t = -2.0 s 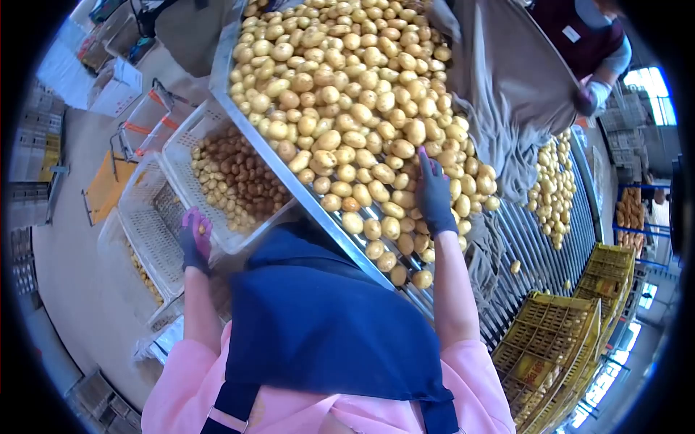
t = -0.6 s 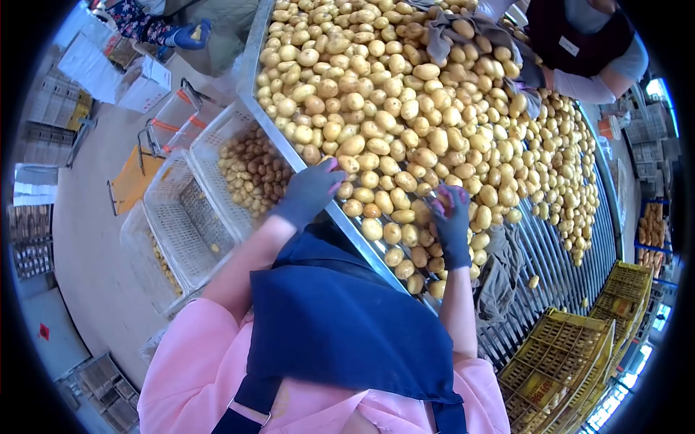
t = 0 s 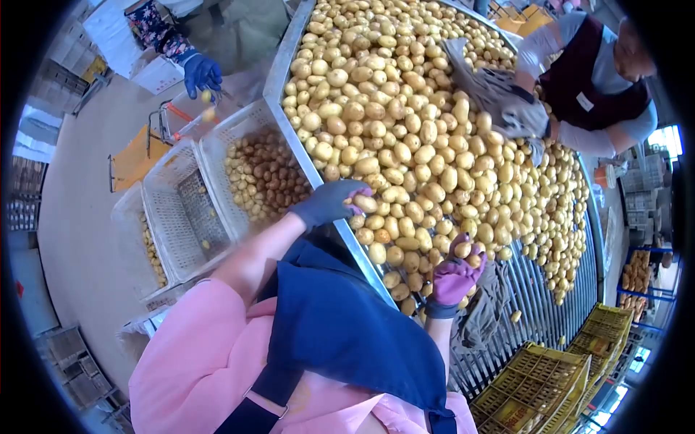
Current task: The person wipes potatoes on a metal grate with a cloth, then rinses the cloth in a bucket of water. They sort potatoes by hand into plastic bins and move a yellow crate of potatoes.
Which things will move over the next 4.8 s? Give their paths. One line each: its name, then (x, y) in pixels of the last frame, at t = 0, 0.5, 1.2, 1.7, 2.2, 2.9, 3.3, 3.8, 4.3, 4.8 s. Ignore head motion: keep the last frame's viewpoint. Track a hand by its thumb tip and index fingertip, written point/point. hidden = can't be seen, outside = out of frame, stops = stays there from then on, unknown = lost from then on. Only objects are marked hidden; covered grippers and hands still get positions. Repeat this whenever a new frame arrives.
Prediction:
oblong yellow potato: (365, 203) (209, 162) hidden hidden hidden hidden hidden hidden hidden hidden
small yellow potato: (463, 250) (405, 204) (227, 219) (175, 132) hidden hidden hidden hidden hidden hidden
small yellow potato: (474, 260) (416, 238) (312, 196) hidden hidden hidden hidden hidden hidden hidden
oval yellow potato: hidden hidden hidden hidden hidden (443, 158) (399, 171) (354, 224) (294, 219) hidden
small yellow potato: hidden hidden hidden hidden hidden hidden hidden (457, 193) (302, 197) hidden
pair of yellow potatoes: hidden hidden hidden hidden hidden hidden hidden hidden (424, 187) (435, 203)
left hand: (360, 210)/(368, 191) (201, 170)/(218, 162) (224, 201)/(232, 179) (180, 134)/(182, 128) (232, 144)/(225, 142) (433, 173)/(442, 165) (396, 162)/(407, 161) (374, 207)/(383, 202) (296, 187)/(308, 188) (261, 192)/(273, 180)
right hand: (486, 257)/(481, 244) (429, 206)/(415, 182) (304, 181)/(302, 173) (378, 200)/(382, 178) (453, 289)/(469, 278) (458, 205)/(455, 195) (441, 186)/(437, 187) (455, 189)/(459, 184) (423, 197)/(430, 176) (448, 200)/(439, 183)

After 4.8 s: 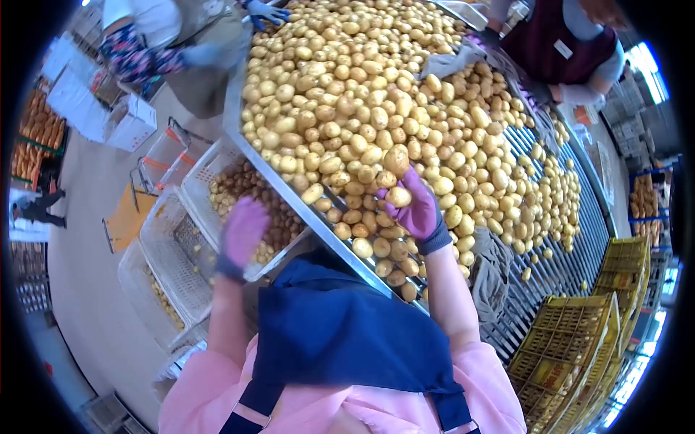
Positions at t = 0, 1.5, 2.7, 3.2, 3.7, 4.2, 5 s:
grey wiping cloth: (491, 277) hidden (461, 203) (551, 251) (503, 217) (493, 212) (416, 203)
left hand: (239, 216)/(247, 203) (126, 236)/(129, 228) (396, 208)/(412, 172) (351, 169)/(354, 145) (340, 191)/(336, 159) (335, 195)/(326, 160) (377, 191)/(391, 156)
right hand: (408, 177)/(397, 163) (312, 200)/(313, 179) (467, 189)/(478, 195) (548, 299)/(551, 290) (497, 210)/(507, 211) (493, 216)/(509, 194) (399, 176)/(429, 167)

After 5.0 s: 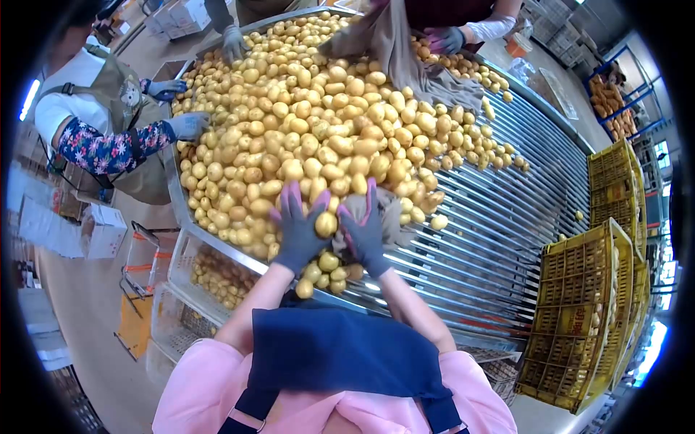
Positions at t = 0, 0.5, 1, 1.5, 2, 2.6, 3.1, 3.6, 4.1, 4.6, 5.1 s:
grey wiping cloth: (375, 222) (380, 269) stops
round yellow potato: hidden hidden hidden (313, 127) (238, 250) (221, 336) hidden hidden hidden hidden hidden
left hand: (330, 232)/(328, 196) (280, 244)/(271, 222) (289, 240)/(288, 224) (199, 341)/(199, 338) (222, 290)/(229, 274) (204, 333)/(206, 330) (191, 288)/(199, 282) (249, 297)/(282, 279) (279, 312)/(293, 299) (236, 299)/(236, 294) (400, 405)/(410, 403)
right hand: (341, 215)/(369, 189) (404, 158)/(404, 149) (347, 133)/(350, 119) (320, 132)/(308, 122) (243, 259)/(227, 215) (265, 249)/(265, 224) (233, 274)/(236, 245) (288, 274)/(286, 259) (365, 289)/(371, 273) (514, 295)/(511, 282) (497, 294)/(495, 279)

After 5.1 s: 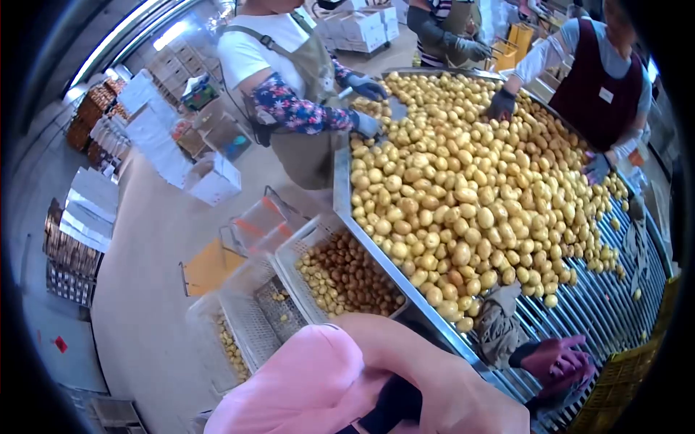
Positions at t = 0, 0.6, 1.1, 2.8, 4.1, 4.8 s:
left hand: (489, 430)/(497, 430) (518, 329)/(520, 323) (506, 308)/(512, 317) (524, 222)/(535, 220) (505, 321)/(512, 308) (325, 328)/(329, 319)
right hand: (591, 351)/(591, 342) (583, 350)/(577, 336) (579, 345)/(576, 333) (454, 326)/(457, 329) (548, 265)/(558, 255) (518, 291)/(521, 276)

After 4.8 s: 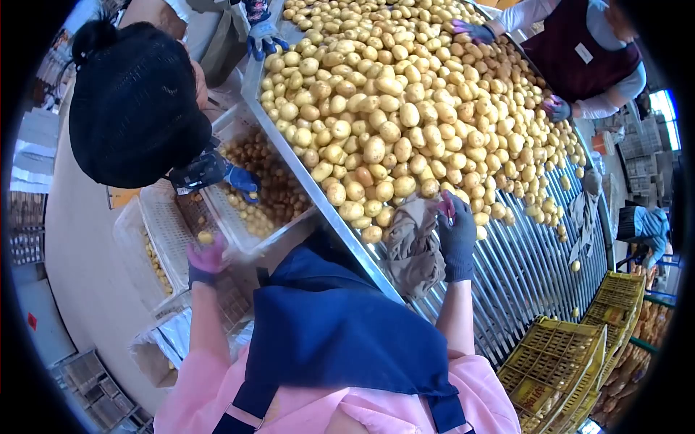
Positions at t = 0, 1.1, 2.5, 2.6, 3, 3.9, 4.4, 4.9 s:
handful of small potatoes: hidden hidden hidden hidden hidden (454, 214) (463, 212) (480, 228)
left hand: (218, 224)/(225, 215) (209, 233)/(213, 231) (427, 133)/(430, 99) (434, 112)/(434, 81) (471, 183)/(487, 168) (461, 204)/(465, 211) (467, 199)/(479, 207) (479, 205)/(492, 216)
right hand: (439, 208)/(445, 191) (417, 187)/(419, 172) (472, 214)/(478, 204) (491, 207)/(495, 199) (487, 206)/(492, 202) (541, 197)/(539, 198) (513, 220)/(522, 214) (563, 230)/(567, 225)

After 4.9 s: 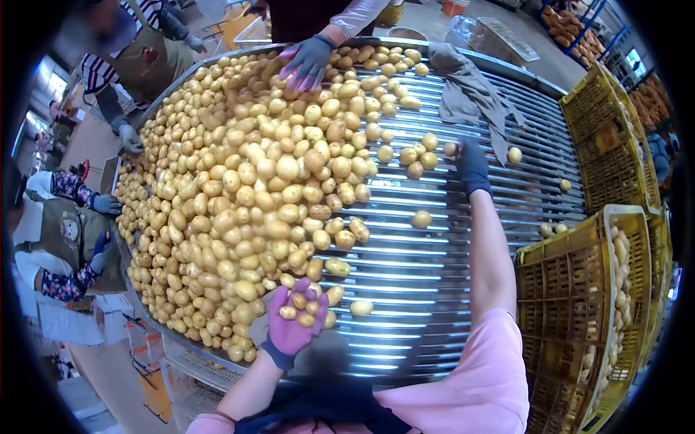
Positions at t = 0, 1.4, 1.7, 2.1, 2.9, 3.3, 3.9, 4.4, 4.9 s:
handful of small potatoes: (301, 308) (271, 362) (247, 363) (238, 366) (228, 370) (196, 380) (120, 368) hidden hidden
left hand: (283, 288)/(303, 286) (262, 339)/(281, 334) (226, 347)/(243, 337) (219, 350)/(231, 342) (208, 359)/(214, 351) (181, 370)/(182, 362) (128, 375)/(125, 361) (184, 393)/(188, 382) (167, 327)/(170, 309)
right hand: (455, 150)/(455, 139) (273, 348)/(266, 322) (275, 285)/(271, 272) (271, 287)/(272, 284) (253, 299)/(256, 292) (267, 288)/(269, 262) (179, 333)/(181, 308) (185, 364)/(175, 350) outside

